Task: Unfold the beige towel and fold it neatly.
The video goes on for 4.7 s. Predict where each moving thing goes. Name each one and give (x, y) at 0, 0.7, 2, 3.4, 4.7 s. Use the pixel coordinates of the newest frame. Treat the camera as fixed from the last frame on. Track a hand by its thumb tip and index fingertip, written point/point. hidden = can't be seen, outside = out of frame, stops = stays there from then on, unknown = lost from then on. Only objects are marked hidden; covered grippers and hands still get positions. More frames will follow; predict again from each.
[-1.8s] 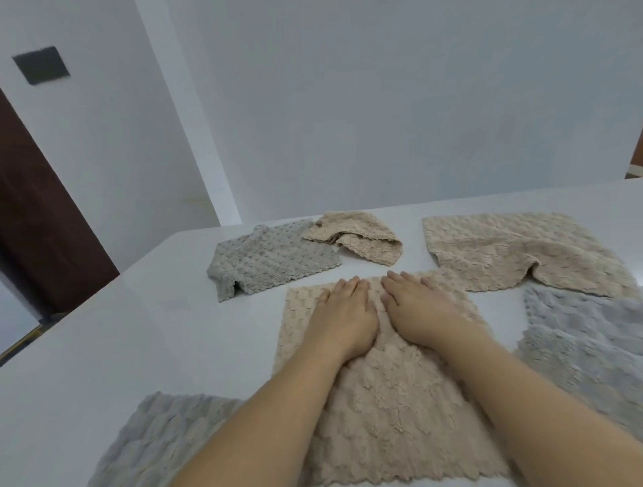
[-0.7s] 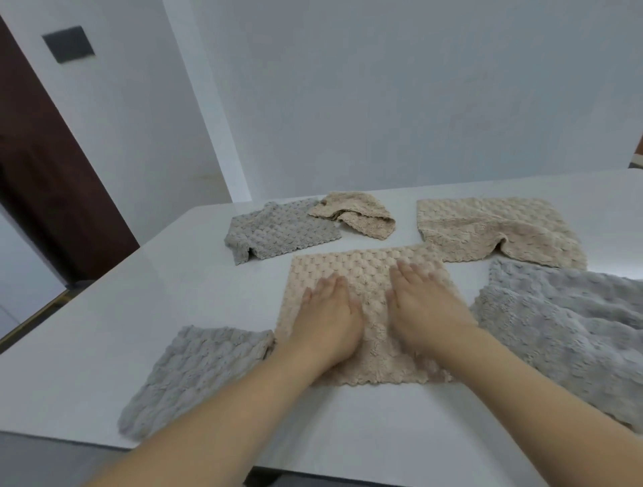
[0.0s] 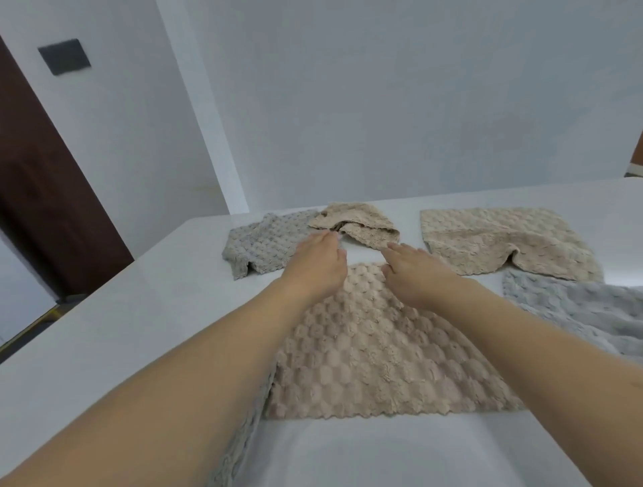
beige textured towel: (377, 336) (385, 336) (382, 342) (366, 309) (359, 299)
left hand: (340, 247)/(335, 239) (343, 277)/(328, 260) (322, 389)/(331, 399) (314, 273)/(311, 285) (326, 297)/(312, 279)
right hand: (385, 262)/(383, 244) (405, 267)/(409, 250) (434, 407)/(412, 376) (405, 256)/(406, 265) (385, 269)/(385, 253)

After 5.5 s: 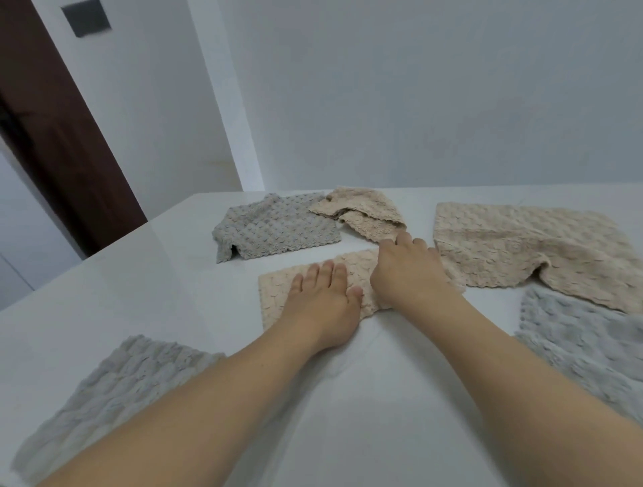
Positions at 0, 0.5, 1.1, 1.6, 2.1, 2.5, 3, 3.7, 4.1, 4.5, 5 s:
beige textured towel: (362, 283) (346, 287) (356, 286) (360, 284) (344, 289) (363, 330) (351, 344) (352, 297) (353, 300) (357, 299) (345, 294)
left hand: (355, 286)/(340, 260) (305, 283)/(288, 263) (322, 291)/(308, 265) (348, 288)/(343, 261) (305, 330)/(301, 323) (328, 414)/(332, 368) (295, 378)/(292, 388) (335, 259)/(322, 272) (341, 252)/(326, 265) (325, 299)/(315, 308) (299, 284)/(293, 282)
right hand: (389, 262)/(388, 250) (379, 260)/(378, 244) (394, 257)/(397, 239) (383, 260)/(384, 240) (378, 265)/(394, 253) (350, 275)/(353, 273) (357, 272)/(364, 269) (365, 264)/(382, 274) (374, 272)/(369, 258) (360, 253)/(375, 267) (359, 256)/(368, 263)

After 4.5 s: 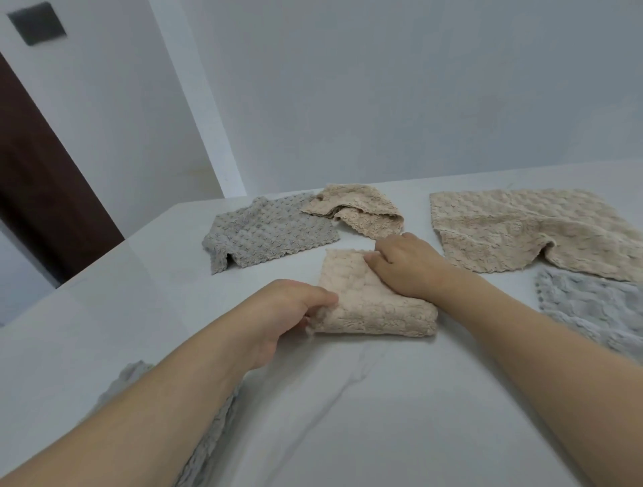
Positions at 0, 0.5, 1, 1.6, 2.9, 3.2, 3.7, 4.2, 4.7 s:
beige textured towel: (370, 297) (354, 293) (349, 279) (365, 295) (366, 291) (359, 282) (356, 273) (353, 271) (347, 268)
left hand: (338, 300)/(330, 311) (306, 288)/(300, 286) (375, 310)/(357, 296) (376, 315)/(365, 318) (328, 245)/(317, 252) (312, 243)/(302, 249) (304, 243)/(304, 252) stops
right hand: (365, 250)/(381, 263) (365, 252)/(373, 259) (364, 252)/(375, 258) (363, 254)/(376, 260) (375, 221)/(396, 251) (372, 234)/(385, 244) (374, 208)/(370, 243) (359, 224)/(364, 246) (357, 230)/(372, 234)

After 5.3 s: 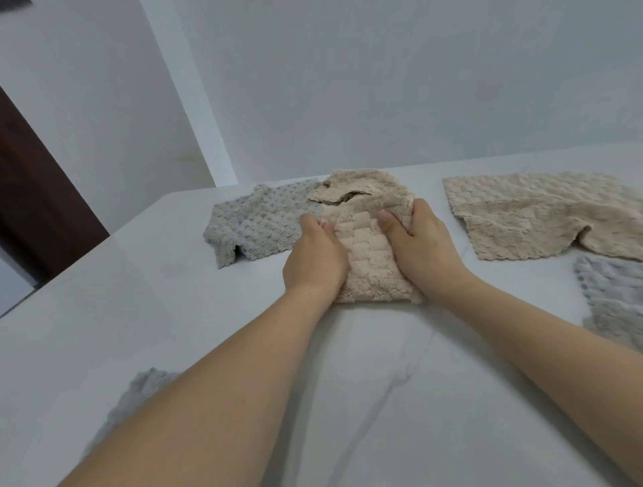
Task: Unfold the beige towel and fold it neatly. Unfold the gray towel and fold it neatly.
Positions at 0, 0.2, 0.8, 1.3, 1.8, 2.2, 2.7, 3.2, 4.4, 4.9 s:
beige textured towel: (368, 253) (322, 232) (105, 274) (105, 270) (102, 266) (80, 269) stops
gray textured towel: (261, 221) (261, 221) (261, 221) (261, 221) (261, 221) (261, 221) (284, 220) (279, 232) (402, 347) (392, 342)
left hand: (326, 218)/(321, 228) (279, 192)/(277, 202) (48, 268)/(43, 286) (57, 263)/(51, 279) (52, 256)/(28, 267) (219, 239)/(222, 216) (245, 237)/(255, 240) (275, 119)/(277, 120) (346, 257)/(352, 258) (388, 261)/(383, 244)
right hand: (384, 207)/(396, 215) (338, 187)/(349, 199) (99, 241)/(124, 246) (112, 247)/(131, 244) (140, 224)/(160, 209) (297, 205)/(295, 181) (328, 242)/(326, 220) (311, 230)/(306, 195) (470, 233)/(494, 261) (411, 240)/(405, 227)

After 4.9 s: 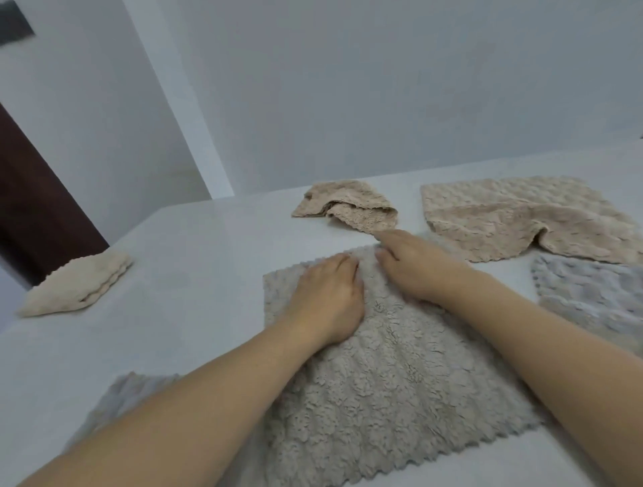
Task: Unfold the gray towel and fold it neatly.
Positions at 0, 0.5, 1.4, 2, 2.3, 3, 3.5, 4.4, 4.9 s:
gray textured towel: (382, 346) (377, 343) (386, 333) (384, 324) (384, 325) (384, 335) (385, 346) (394, 336) (382, 346)
left hand: (357, 266)/(355, 250) (323, 279)/(308, 257) (373, 304)/(355, 272) (380, 373)/(355, 315) (392, 450)/(373, 384) (363, 457)/(342, 482) (357, 278)/(350, 270) (369, 349)/(344, 303) (334, 292)/(313, 256)
right hand: (379, 245)/(377, 233) (400, 251)/(402, 229) (399, 295)/(396, 265) (425, 344)/(415, 296) (453, 379)/(432, 305) (487, 417)/(459, 383) (372, 271)/(368, 253) (418, 319)/(414, 279) (406, 294)/(400, 258)

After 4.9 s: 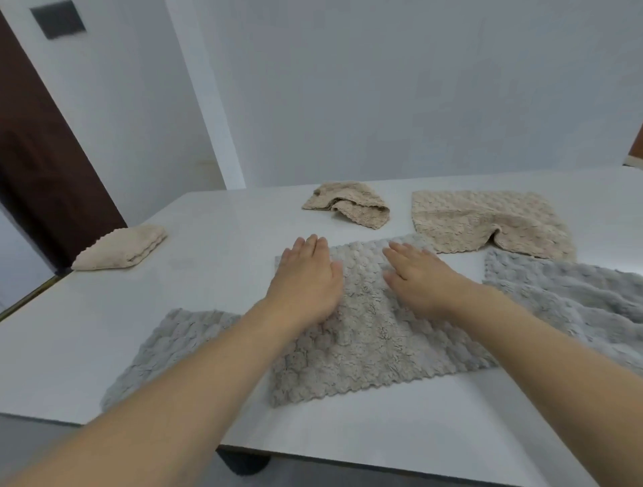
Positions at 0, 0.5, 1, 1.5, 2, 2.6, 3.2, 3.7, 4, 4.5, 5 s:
gray textured towel: (367, 313) (368, 317) (369, 310) (368, 310) (359, 298) (359, 281) (354, 287) (352, 284) (353, 282) (353, 283) (362, 279)
left hand: (334, 259)/(320, 234) (350, 256)/(341, 240) (348, 277)/(337, 254) (353, 336)/(339, 296) (309, 324)/(314, 325) (313, 261)/(293, 267) (312, 264)/(305, 265) (306, 256)/(296, 260) (309, 258)/(305, 262) (308, 254)/(306, 257) (312, 249)/(299, 269)
right hand: (385, 266)/(385, 242) (370, 253)/(370, 236) (380, 273)/(385, 250) (392, 314)/(388, 281) (400, 353)/(393, 316) (419, 225)/(423, 240) (405, 240)/(410, 240) (398, 225)/(389, 231) (398, 227)/(397, 236) (401, 224)/(394, 228) (414, 210)/(408, 215)

